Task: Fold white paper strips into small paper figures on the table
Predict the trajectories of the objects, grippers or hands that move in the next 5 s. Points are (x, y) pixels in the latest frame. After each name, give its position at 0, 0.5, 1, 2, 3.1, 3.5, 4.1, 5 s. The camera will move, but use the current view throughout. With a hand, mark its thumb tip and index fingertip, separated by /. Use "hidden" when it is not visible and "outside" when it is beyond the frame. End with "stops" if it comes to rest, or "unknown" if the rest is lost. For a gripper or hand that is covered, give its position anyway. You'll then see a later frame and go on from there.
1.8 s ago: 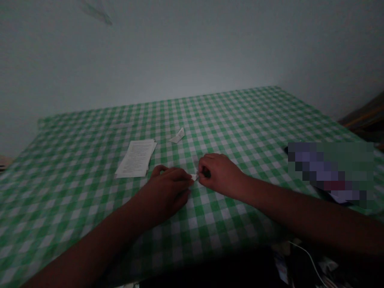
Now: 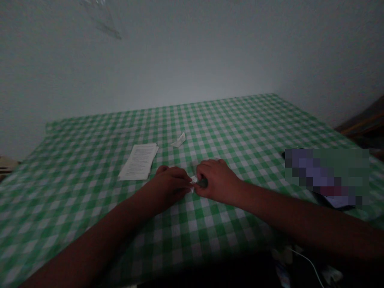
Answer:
left hand: (188, 190)/(193, 191) (188, 190)/(193, 191) (186, 190)/(194, 191) (177, 192)/(194, 192) (175, 197)/(194, 193) (172, 196)/(193, 192) (190, 193)/(193, 189) (190, 189)/(194, 185)
right hand: (195, 186)/(201, 180) (199, 171)/(205, 171) (194, 189)/(200, 185) (194, 184)/(201, 182) (195, 189)/(203, 181) (197, 179)/(205, 176) (201, 169)/(200, 169) (211, 171)/(197, 162)

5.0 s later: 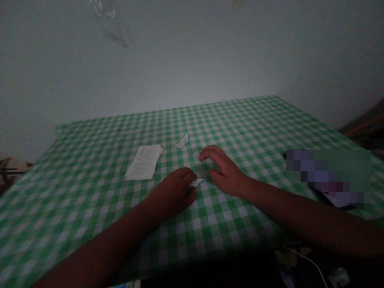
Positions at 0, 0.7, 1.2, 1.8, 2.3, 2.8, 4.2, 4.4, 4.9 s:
left hand: (193, 189)/(198, 185) (191, 187)/(198, 181) (190, 184)/(196, 176) (196, 183)/(197, 177) (194, 184)/(196, 176) (194, 184)/(197, 176) (192, 187)/(199, 186) stops
right hand: (214, 171)/(200, 163) (204, 184)/(201, 184) (200, 180)/(196, 178) (198, 181)/(197, 178) (198, 181)/(197, 178) (199, 180)/(198, 178) (203, 184)/(197, 188) (202, 186)/(198, 189) (206, 186)/(197, 191)

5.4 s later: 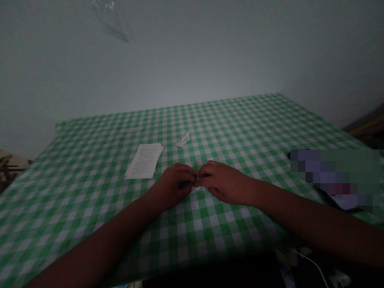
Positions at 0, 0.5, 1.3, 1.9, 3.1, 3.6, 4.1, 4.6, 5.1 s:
left hand: (193, 183)/(198, 185) (193, 183)/(200, 182) (194, 185)/(197, 184) (194, 186)/(197, 186) (196, 188)/(200, 187) (199, 188)/(198, 191) (196, 188)/(197, 190) stops
right hand: (206, 185)/(194, 188) (213, 191)/(200, 194) (201, 184)/(200, 184) (202, 181)/(200, 181) (201, 179)/(202, 177) (203, 185)/(204, 182) (204, 181)/(208, 180) (204, 184)/(208, 182) (206, 175)/(208, 175)

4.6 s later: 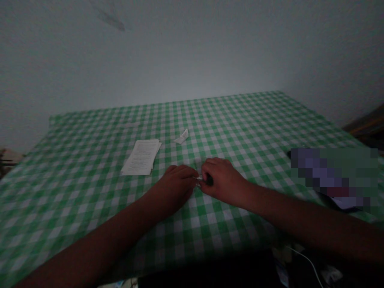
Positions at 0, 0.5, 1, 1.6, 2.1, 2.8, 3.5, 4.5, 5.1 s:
left hand: (193, 186)/(199, 187) (193, 185)/(199, 185) (195, 184)/(197, 181) (195, 181)/(198, 180) (191, 181)/(200, 180) (186, 179)/(197, 180) (190, 184)/(196, 182) (194, 184)/(197, 181) (191, 181)/(200, 182)
right hand: (202, 182)/(206, 180) (204, 173)/(207, 173) (202, 182)/(203, 183) (204, 170)/(205, 171) (201, 176)/(201, 177) (203, 182)/(201, 184) (200, 188)/(200, 188) (200, 180)/(203, 177) (203, 177)/(201, 176)

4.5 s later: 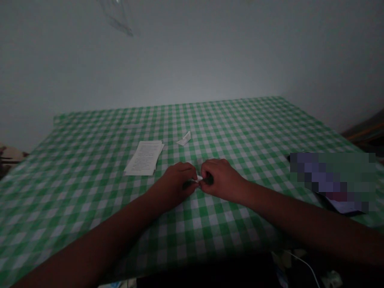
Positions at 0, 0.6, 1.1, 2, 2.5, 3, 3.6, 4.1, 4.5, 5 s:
left hand: (196, 185)/(198, 183) (193, 182)/(202, 183) (199, 187)/(201, 186) (196, 188)/(202, 182) (195, 189)/(201, 180) (192, 179)/(193, 175) (193, 182)/(194, 174) (196, 184)/(194, 185) (196, 182)/(194, 184) (197, 184)/(195, 187)
right hand: (202, 182)/(205, 179) (205, 179)/(203, 178) (204, 178)/(203, 180) (204, 172)/(204, 175) (200, 175)/(202, 176) (201, 184)/(199, 178) (198, 188)/(193, 176) (197, 185)/(197, 187) (197, 184)/(198, 187) (199, 185)/(201, 186)

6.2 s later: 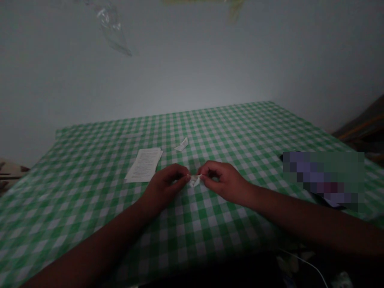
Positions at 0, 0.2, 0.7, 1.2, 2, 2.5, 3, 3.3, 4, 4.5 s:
left hand: (190, 177)/(189, 180) (187, 175)/(187, 177) (184, 180)/(191, 181) (188, 183)/(188, 181) (187, 187)/(189, 183) (190, 188)/(193, 184) (191, 183)/(190, 180) (192, 182)/(191, 180) (193, 185)/(192, 179) (192, 181)/(190, 179)
right hand: (201, 178)/(202, 180) (203, 176)/(204, 178) (204, 179)/(207, 180) (206, 179)/(207, 181) (199, 188)/(193, 185) (199, 189)/(194, 187) (197, 182)/(201, 180) (198, 182)/(202, 181) (198, 185)/(202, 179) (196, 184)/(203, 178)

